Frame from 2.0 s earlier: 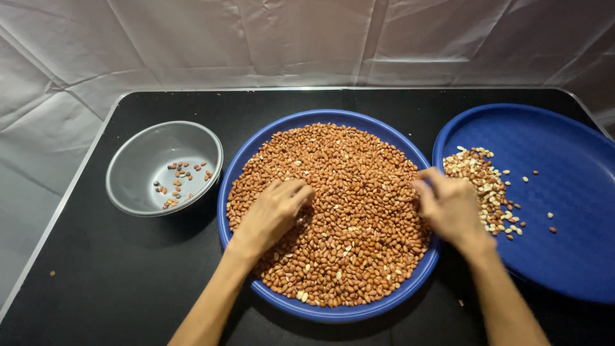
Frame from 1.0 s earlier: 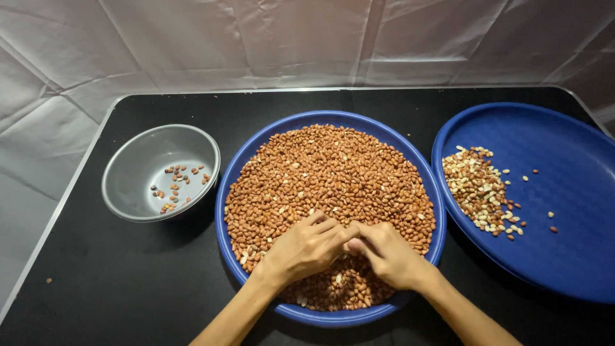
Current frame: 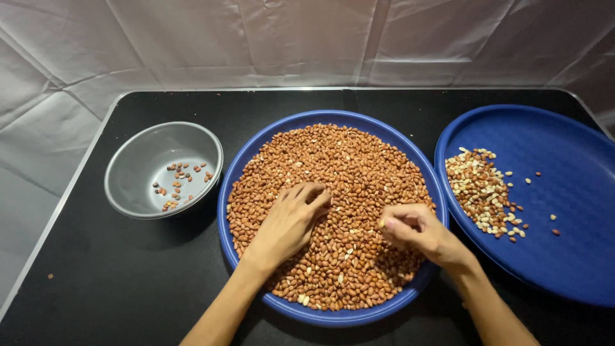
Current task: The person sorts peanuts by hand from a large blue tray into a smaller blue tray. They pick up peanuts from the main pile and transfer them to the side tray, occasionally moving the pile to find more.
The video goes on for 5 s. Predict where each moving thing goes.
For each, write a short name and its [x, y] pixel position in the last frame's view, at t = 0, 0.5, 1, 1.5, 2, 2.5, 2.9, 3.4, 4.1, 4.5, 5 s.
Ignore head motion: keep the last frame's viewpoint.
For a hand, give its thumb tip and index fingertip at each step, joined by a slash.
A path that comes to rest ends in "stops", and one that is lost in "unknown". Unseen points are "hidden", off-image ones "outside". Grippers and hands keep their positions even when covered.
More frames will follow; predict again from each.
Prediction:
left hand: [325, 215]/[333, 199] [317, 216]/[314, 210] [312, 217]/[310, 205] [314, 222]/[329, 211] [334, 242]/[349, 237] [351, 237]/[354, 229] [350, 242]/[356, 231] [350, 246]/[358, 236] [305, 198]/[292, 169] [306, 201]/[299, 179] [307, 198]/[305, 186]
right hand: [384, 220]/[390, 239] [497, 165]/[492, 176] [392, 200]/[388, 204] [372, 213]/[373, 214] [373, 216]/[368, 214] [369, 231]/[368, 242] [362, 231]/[373, 250] [365, 255]/[365, 254] [513, 177]/[502, 172] [489, 176]/[486, 190] [392, 210]/[385, 206]

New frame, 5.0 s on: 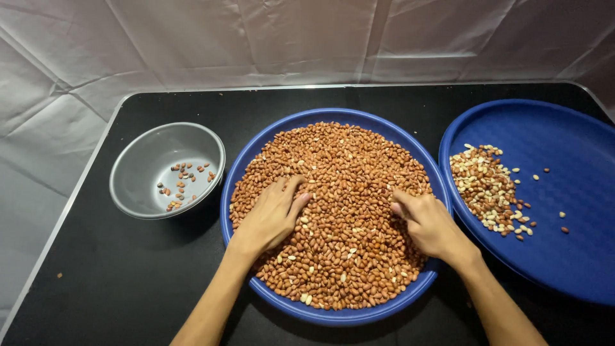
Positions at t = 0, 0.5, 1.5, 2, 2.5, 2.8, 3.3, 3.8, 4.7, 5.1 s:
left hand: [308, 195]/[307, 184] [312, 196]/[311, 191] [319, 202]/[314, 184] [318, 203]/[314, 186] [315, 203]/[308, 191] [314, 203]/[310, 194] [305, 196]/[305, 187] [347, 149]/[344, 133] [336, 211]/[343, 191] [432, 223]/[429, 197]
right hand: [395, 207]/[388, 203] [394, 216]/[385, 211] [341, 261]/[319, 234] [333, 252]/[318, 240] [432, 183]/[434, 182] [483, 174]/[486, 176] [412, 199]/[409, 204] [408, 200]/[407, 204] [420, 197]/[412, 203] [448, 188]/[437, 190]

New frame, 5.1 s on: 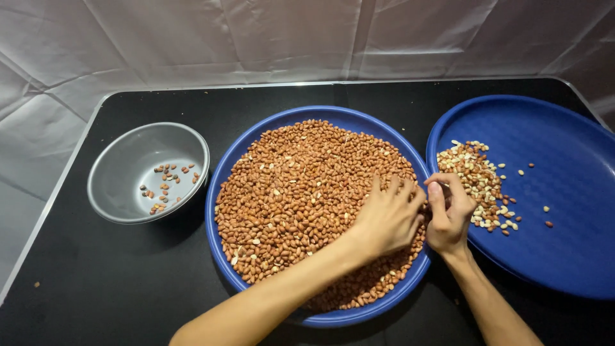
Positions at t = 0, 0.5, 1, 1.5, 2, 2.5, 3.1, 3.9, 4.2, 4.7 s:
left hand: [421, 218]/[419, 192] [383, 250]/[385, 236] [344, 215]/[353, 202] [325, 185]/[327, 176] [318, 185]/[318, 178] [367, 283]/[374, 262] [322, 250]/[363, 245] [322, 173]/[318, 161] [324, 172]/[318, 158] [328, 191]/[334, 170]
right hand: [437, 183]/[425, 184] [433, 182]/[422, 187] [428, 184]/[420, 189] [426, 185]/[419, 192] [416, 191]/[414, 192] [413, 190]/[410, 194] [409, 194]/[408, 195] [371, 242]/[357, 222] [373, 263]/[350, 236] [403, 203]/[401, 208]

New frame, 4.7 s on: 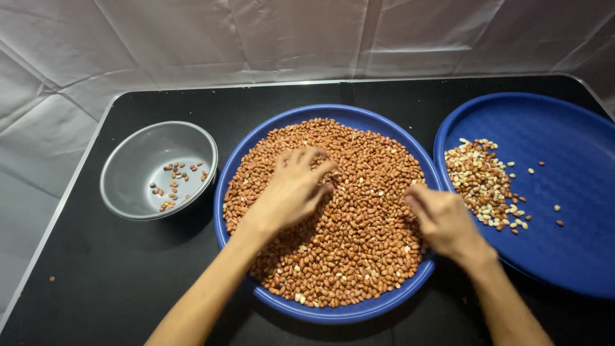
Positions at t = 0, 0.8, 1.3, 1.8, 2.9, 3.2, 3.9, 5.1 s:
left hand: [333, 188]/[338, 167] [336, 237]/[362, 216] [341, 232]/[365, 220] [308, 212]/[319, 210] [325, 226]/[341, 211] [315, 225]/[339, 212] [320, 225]/[333, 216] [295, 221]/[320, 211]
right hand: [408, 200]/[406, 205] [488, 172]/[484, 171] [396, 222]/[391, 218] [403, 232]/[397, 218] [438, 180]/[433, 179] [502, 165]/[499, 168] [361, 236]/[342, 214] [480, 167]/[475, 183]

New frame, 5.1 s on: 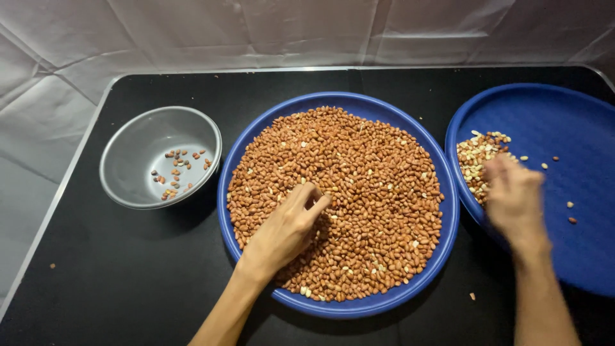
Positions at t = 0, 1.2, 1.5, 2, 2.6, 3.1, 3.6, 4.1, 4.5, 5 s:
small handful of peanuts: hidden hidden hidden [371, 226] [368, 246] hidden hidden hidden hidden hidden
left hand: [298, 213]/[325, 204] [319, 211]/[325, 205] [325, 213]/[328, 206] [338, 232]/[358, 221] [348, 234]/[367, 224] [336, 228]/[350, 221] [355, 250]/[365, 219] [333, 247]/[363, 237] [337, 252]/[364, 217] [326, 216]/[317, 173]
right hand: [491, 162]/[485, 178] [438, 174]/[436, 168] [495, 164]/[494, 161] [384, 235]/[361, 229] [374, 257]/[347, 241] [373, 221]/[362, 226] [499, 162]/[497, 164] [419, 187]/[413, 185] [411, 197]/[396, 192] [512, 168]/[501, 168]

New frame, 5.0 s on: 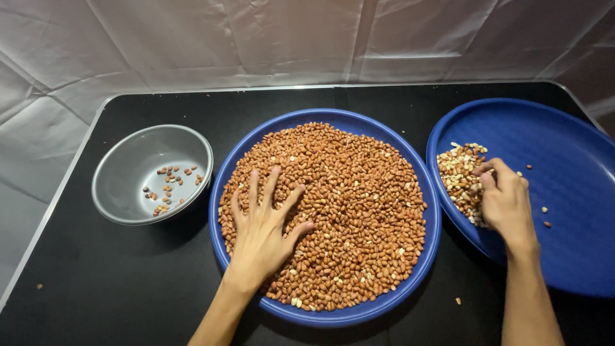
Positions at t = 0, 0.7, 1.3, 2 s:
left hand: [313, 225]/[304, 184] [306, 222]/[301, 197] [291, 228]/[298, 204] [298, 225]/[299, 204]
right hand: [487, 175]/[477, 175] [391, 204]/[390, 198] [413, 199]/[411, 191] [378, 204]/[371, 197]

